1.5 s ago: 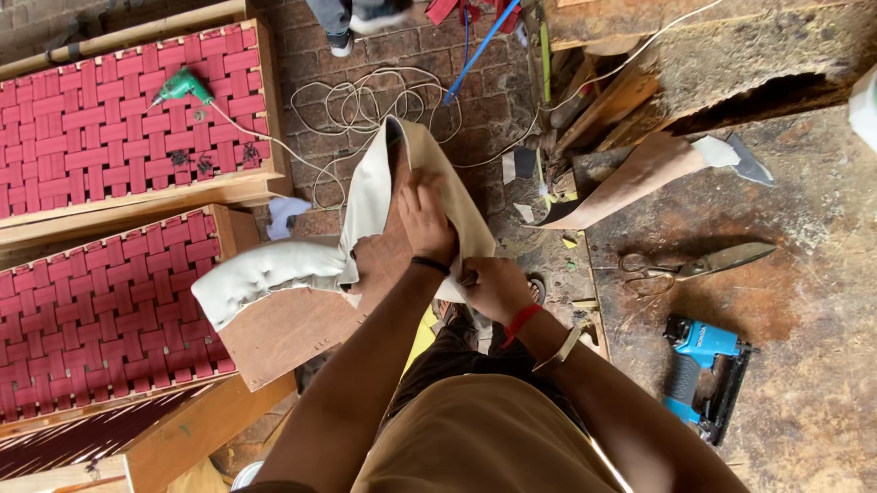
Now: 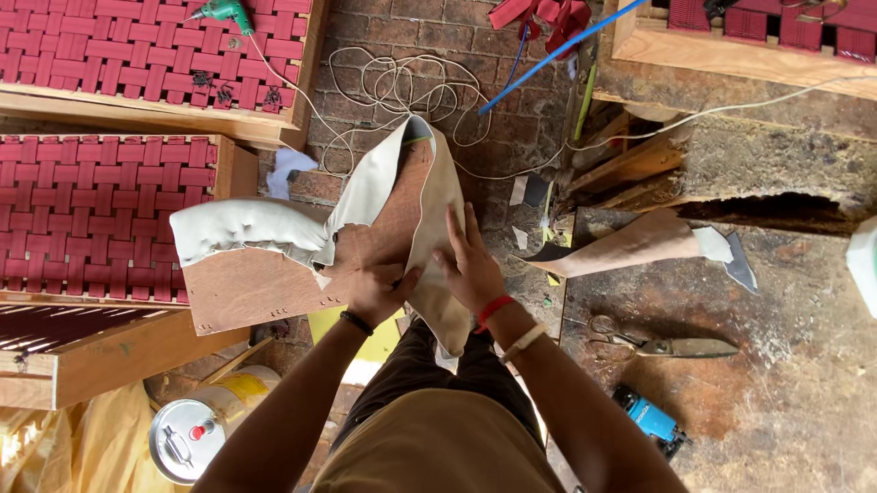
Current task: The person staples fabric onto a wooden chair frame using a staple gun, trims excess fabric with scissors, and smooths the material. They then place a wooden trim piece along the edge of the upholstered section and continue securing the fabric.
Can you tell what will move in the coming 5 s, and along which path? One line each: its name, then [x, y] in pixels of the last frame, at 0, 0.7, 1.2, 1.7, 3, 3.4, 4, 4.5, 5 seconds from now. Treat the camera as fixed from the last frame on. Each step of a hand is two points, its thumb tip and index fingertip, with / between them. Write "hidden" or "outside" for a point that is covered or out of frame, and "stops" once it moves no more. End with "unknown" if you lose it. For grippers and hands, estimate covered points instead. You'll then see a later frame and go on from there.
wooden chair frame with white upholstery: [343, 257] [337, 241] [339, 242] [340, 239] [316, 215] [320, 219] [322, 221] [318, 214] [328, 217]
blue pneumatic staple gun: [651, 419] [651, 432] [485, 285] [451, 268] [439, 179] [436, 126] [423, 131] [437, 144] [433, 133]
left hand: [418, 270]/[398, 289] [430, 253]/[410, 266] [436, 253]/[424, 274] [437, 263]/[424, 278] [425, 159]/[427, 147] [432, 177]/[439, 157] [431, 185]/[435, 174] [381, 177]/[365, 141] [403, 190]/[406, 171]
right hand: [436, 255]/[451, 210] [611, 429]/[670, 457] [496, 319]/[515, 318] [467, 301]/[485, 292] [458, 227]/[477, 220] [459, 176]/[476, 172] [446, 175]/[464, 177] [452, 188]/[464, 179] [447, 181]/[458, 177]

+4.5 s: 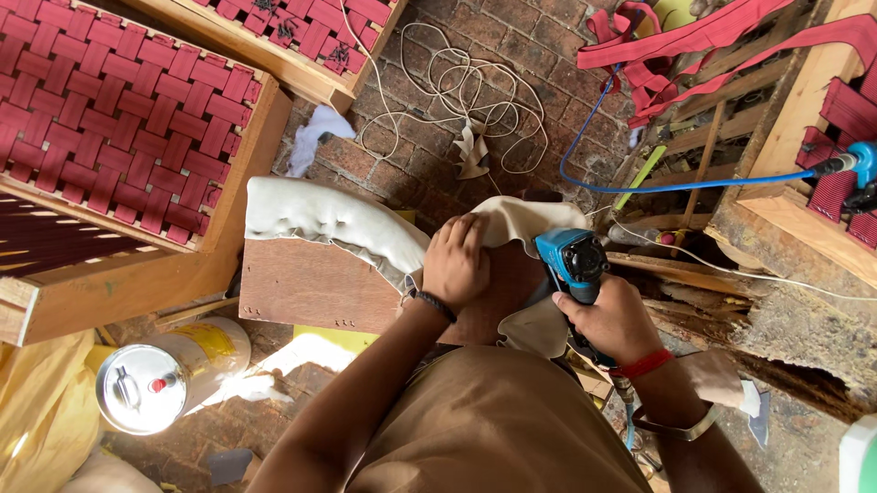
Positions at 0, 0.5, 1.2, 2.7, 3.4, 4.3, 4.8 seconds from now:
wooden chair frame with white upholstery: [408, 267] [409, 264] [405, 262] [410, 268] [410, 272] [425, 250] [410, 248]
blue pneumatic staple gun: [575, 268] [578, 262] [536, 245] [559, 257] [644, 247] [563, 210] [559, 201]
left hand: [484, 253]/[484, 213] [494, 265]/[506, 249] [505, 289]/[513, 267] [513, 276]/[513, 261] [537, 268]/[533, 238] [544, 241]/[536, 237] [545, 245]/[532, 250]
right hand: [558, 298]/[569, 290] [558, 292]/[567, 288] [534, 279]/[550, 271] [547, 293]/[571, 305] [610, 272]/[618, 264] [545, 240]/[550, 227] [554, 233]/[566, 185]

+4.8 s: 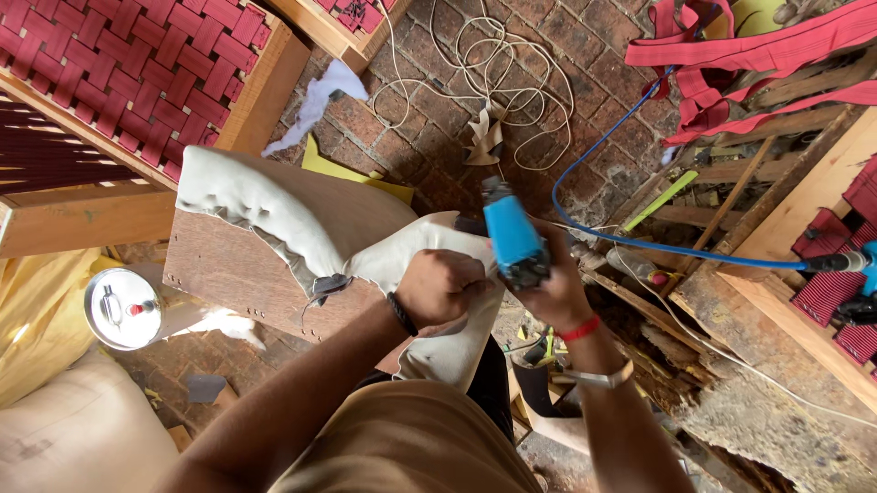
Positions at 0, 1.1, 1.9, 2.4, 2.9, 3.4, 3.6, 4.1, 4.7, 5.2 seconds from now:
wooden chair frame with white upholstery: [336, 263] [350, 260] [349, 255] [352, 269] [353, 265] [355, 271] [356, 274] [355, 272] [338, 308] [354, 299]
blue pneumatic staple gun: [514, 241] [531, 277] [517, 257] [575, 316] [512, 326] [487, 370] [505, 362] [520, 342] outside outside
left hand: [485, 287]/[472, 289] [481, 250]/[454, 248] [459, 237]/[449, 241] [487, 319]/[463, 315] [464, 304]/[451, 300] [469, 310]/[450, 312] [463, 316]/[440, 313] [455, 314]/[441, 311] [437, 327]/[423, 324] [504, 278]/[494, 224]
right hand: [502, 274]/[525, 225] [532, 304]/[548, 302] [517, 291]/[535, 286] [540, 336]/[551, 336] [501, 358]/[519, 350] [479, 400]/[501, 398] [485, 395]/[502, 386] [496, 367]/[513, 355] outside outside

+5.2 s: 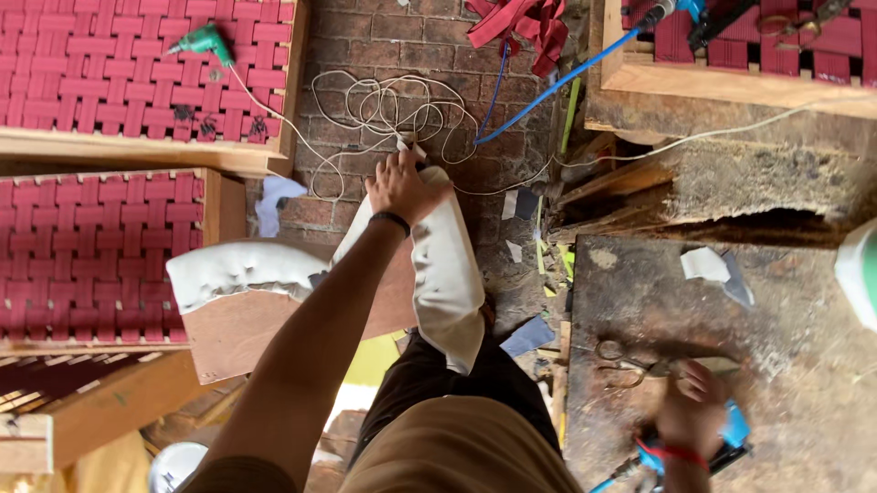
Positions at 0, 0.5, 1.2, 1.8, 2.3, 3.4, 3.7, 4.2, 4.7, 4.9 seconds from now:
wooden chair frame with white upholstery: [349, 281] [349, 342] [224, 380] [170, 467] outside outside outside outside outside [116, 481]
red-brown wooden trim with gold stripe: hidden [414, 266] [243, 318] [229, 407] [161, 449] outside [141, 484] [176, 441] [130, 461] [157, 431]
left hand: [449, 189]/[416, 158] [349, 304]/[340, 303] [284, 390]/[189, 399] outside outside outside outside outside [197, 479]/[99, 484] [210, 469]/[114, 463]
right hand: [661, 371]/[681, 358] [399, 276]/[390, 238] [194, 368]/[168, 354] [189, 486]/[175, 467] outside outside/[112, 492] outside/[148, 463] [179, 448]/[184, 416] outside/[101, 452] [203, 468]/[126, 421]

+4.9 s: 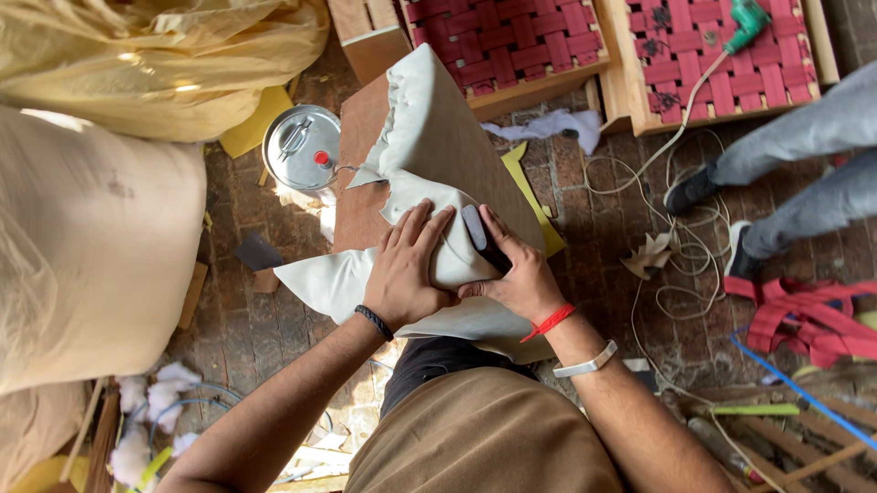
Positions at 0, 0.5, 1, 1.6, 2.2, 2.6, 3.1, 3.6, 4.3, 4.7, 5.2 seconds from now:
wooden chair frame with white upholstery: [425, 212] [464, 229] [471, 242] [483, 244] [403, 247] [365, 259] [350, 284] [345, 282] [344, 269] stops
red-brown wooden trim with gold stripe: [484, 238] [512, 220] [544, 205] [584, 224] [449, 237] [398, 254] [365, 286] [357, 268] [355, 251] [339, 272] [340, 278]
left hand: [458, 301]/[447, 209] [494, 289]/[469, 199] [540, 276]/[526, 197] [522, 260]/[502, 196] [302, 249]/[312, 234] [230, 283]/[250, 271] [208, 341]/[226, 338] [203, 333]/[218, 342] [274, 284]/[260, 285] [298, 294]/[290, 286] [304, 301]/[297, 293]
right hand: [459, 294]/[485, 203] [506, 276]/[504, 190] [547, 241]/[555, 197] [548, 246]/[545, 202] [358, 294]/[352, 231] [384, 267]/[381, 242] [417, 271]/[414, 251] [387, 267]/[390, 249] [375, 256]/[377, 238] [379, 266]/[379, 249] [386, 273]/[384, 254]

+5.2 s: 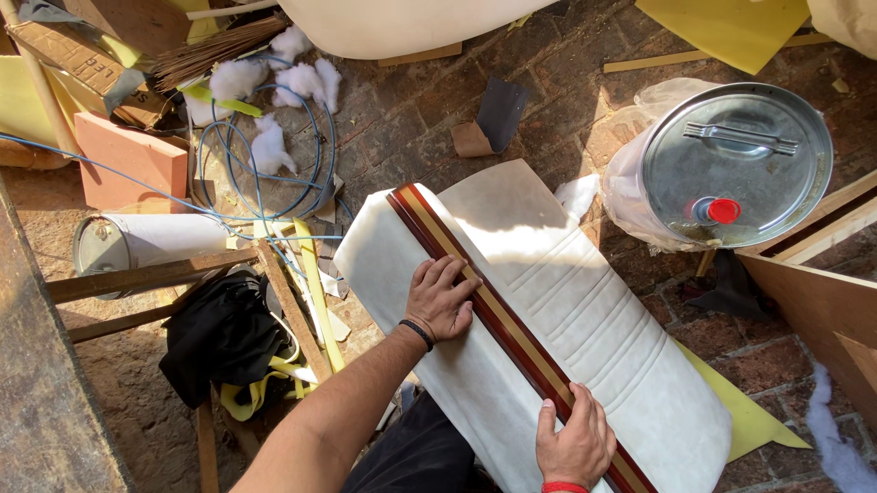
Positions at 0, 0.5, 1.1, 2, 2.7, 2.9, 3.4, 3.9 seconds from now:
wooden chair frame with white upholstery: [528, 336] [528, 337] [545, 383] [555, 398] [538, 399] [538, 399] [533, 392] [528, 386]
red-brown wooden trim with gold stripe: [518, 336] [520, 341] [569, 384] [537, 413] [521, 439] [520, 435] [507, 429] [476, 403]
left hand: [467, 303]/[474, 279] [466, 302]/[474, 277] [482, 295]/[489, 274] [443, 320]/[453, 298] [472, 391]/[477, 350] [502, 403]/[501, 368] [449, 307]/[435, 288] outside/[569, 478]
right hand: [549, 403]/[576, 384] [551, 402]/[576, 385] [570, 399]/[591, 384] outside [534, 492]/[579, 482] [532, 489]/[576, 479] outside/[574, 485] outside

